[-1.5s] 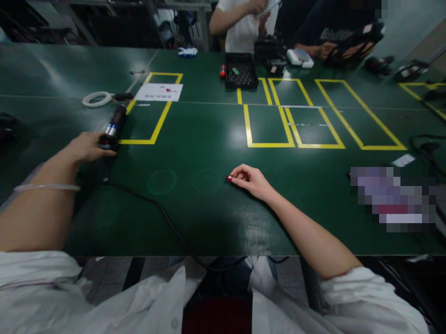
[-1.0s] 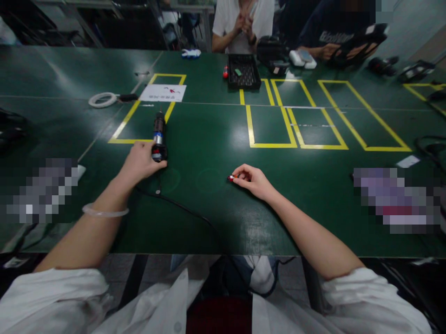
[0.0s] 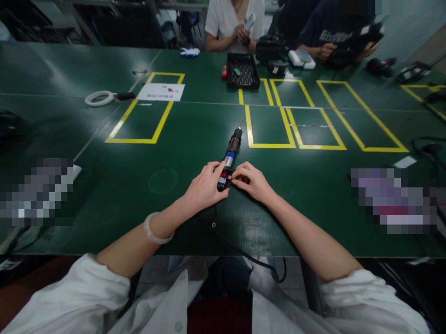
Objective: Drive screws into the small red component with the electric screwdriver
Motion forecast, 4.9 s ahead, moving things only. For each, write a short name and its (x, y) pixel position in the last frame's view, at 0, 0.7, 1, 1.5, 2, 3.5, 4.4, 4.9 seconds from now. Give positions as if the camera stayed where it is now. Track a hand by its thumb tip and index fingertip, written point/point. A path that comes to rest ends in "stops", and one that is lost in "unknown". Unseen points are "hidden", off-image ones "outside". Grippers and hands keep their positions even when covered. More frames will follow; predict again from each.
black corded electric screwdriver: (230, 159) (233, 156) (209, 147) (155, 128) (145, 123) (141, 127) (141, 127) (140, 123)
small red component: (229, 177) (227, 177) (203, 168) (151, 146) (142, 141) (235, 173) (233, 174) (231, 176)
left hand: (226, 189)/(226, 164) (229, 179)/(226, 158) (207, 170)/(200, 150) (158, 146)/(146, 135) (149, 140)/(137, 131) (232, 179)/(238, 161) (231, 177)/(235, 158) (146, 145)/(130, 125)
right hand: (233, 181)/(232, 180) (239, 175)/(238, 176) (241, 175)/(239, 174) (241, 176)/(239, 175) (241, 176)/(239, 175) (234, 179)/(236, 175) stops

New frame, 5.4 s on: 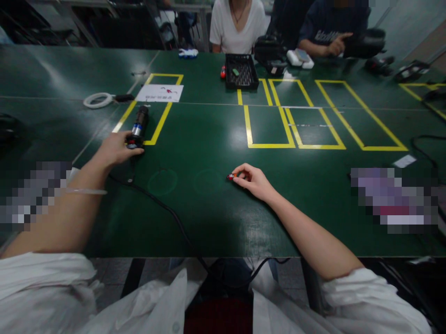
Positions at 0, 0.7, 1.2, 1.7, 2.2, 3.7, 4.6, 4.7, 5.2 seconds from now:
black corded electric screwdriver: (139, 127) (213, 152) (236, 159) (242, 158) (210, 146) (149, 121) (146, 128) stops
small red component: (230, 176) (230, 176) (231, 179) (232, 178) (201, 165) (144, 131) (230, 180) stops
left hand: (149, 149)/(136, 136) (212, 179)/(210, 157) (229, 186)/(229, 164) (232, 181)/(229, 162) (204, 168)/(199, 149) (152, 136)/(151, 132) (231, 183)/(232, 163) (230, 181)/(232, 162) (232, 183)/(236, 163)
right hand: (233, 180)/(234, 175) (233, 179)/(234, 178) (234, 181)/(234, 182) (235, 181)/(235, 181) (237, 181)/(235, 180) (235, 182)/(232, 181) (229, 185)/(232, 182) (230, 184)/(233, 181) (234, 173)/(238, 185)

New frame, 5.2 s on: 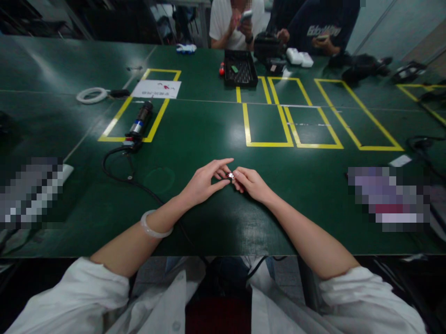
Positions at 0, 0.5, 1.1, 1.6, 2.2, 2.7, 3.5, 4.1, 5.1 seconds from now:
black corded electric screwdriver: (139, 124) (139, 124) (139, 124) (138, 123) (209, 147) (230, 156) (243, 154) (163, 129) (137, 116)
small red component: (231, 176) (228, 174) (227, 177) (226, 177) (228, 174) (228, 177) (225, 174) (153, 147) (126, 126)
left hand: (229, 181)/(234, 162) (227, 177)/(230, 158) (159, 146)/(142, 120) (150, 149)/(138, 127) (212, 174)/(210, 148) (224, 184)/(227, 158) (225, 177)/(222, 152) (160, 148)/(145, 131) (135, 128)/(126, 113)
right hand: (232, 171)/(235, 184) (228, 180)/(230, 172) (230, 180)/(230, 176) (229, 179)/(229, 175) (230, 177)/(234, 175) (231, 180)/(231, 180) stops

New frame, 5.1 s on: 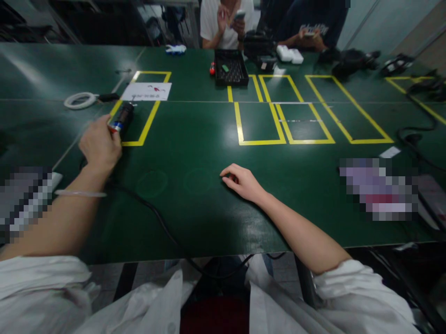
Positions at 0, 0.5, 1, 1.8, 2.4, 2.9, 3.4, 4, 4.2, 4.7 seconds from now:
black corded electric screwdriver: (121, 120) (111, 126) (111, 126) (111, 126) (111, 126) (113, 126) (138, 133) (207, 154) (211, 156) (213, 156)
small red component: (111, 131) (219, 174) (219, 176) (219, 176) (216, 177) (216, 179) (216, 179) (219, 173) stops
left hand: (121, 133)/(111, 117) (219, 176)/(218, 156) (218, 180)/(218, 155) (216, 180)/(219, 156) (197, 165)/(193, 139) (121, 149)/(105, 130) (153, 161)/(139, 136) (211, 184)/(208, 155) (215, 186)/(213, 158) (218, 185)/(216, 156)

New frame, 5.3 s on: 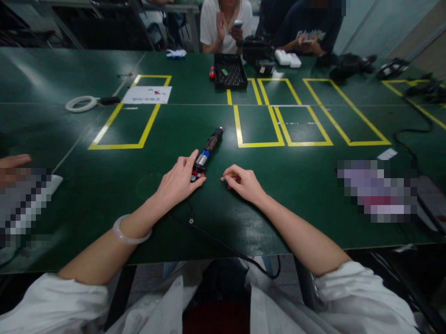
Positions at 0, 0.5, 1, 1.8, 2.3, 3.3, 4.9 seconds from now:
black corded electric screwdriver: (206, 153) (149, 132) (139, 128) (123, 122) (113, 128) (113, 128) hidden
small red component: (199, 175) (144, 151) (135, 144) (119, 133) (219, 182) (221, 179) (217, 178)
left hand: (203, 177)/(196, 150) (151, 153)/(135, 132) unknown
right hand: (226, 179)/(225, 178) (226, 178)/(225, 179) (226, 178)/(225, 178) (224, 177)/(224, 179) (217, 184)/(220, 177) (220, 171)/(225, 179) (218, 181)/(220, 177)

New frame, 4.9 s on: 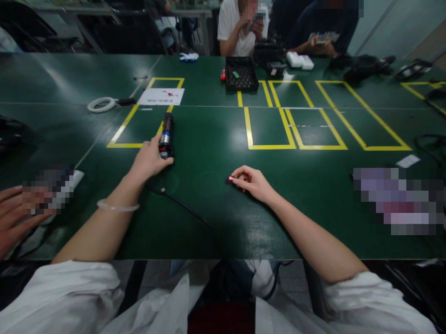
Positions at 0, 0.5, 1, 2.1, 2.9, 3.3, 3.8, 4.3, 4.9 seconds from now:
black corded electric screwdriver: hidden (225, 158) (229, 160) (224, 156) (131, 128) (129, 128) stops
small red component: (230, 179) (233, 177) (231, 179) (219, 177) (131, 145) (126, 146) (182, 147) (229, 190) (230, 183)
right hand: (231, 182)/(233, 178) (234, 180)/(237, 177) (234, 180)/(233, 182) (238, 178)/(237, 178) (239, 178)/(237, 178) (239, 178)/(237, 178) (238, 179)/(236, 178) (229, 192)/(228, 190) (230, 184)/(233, 182)

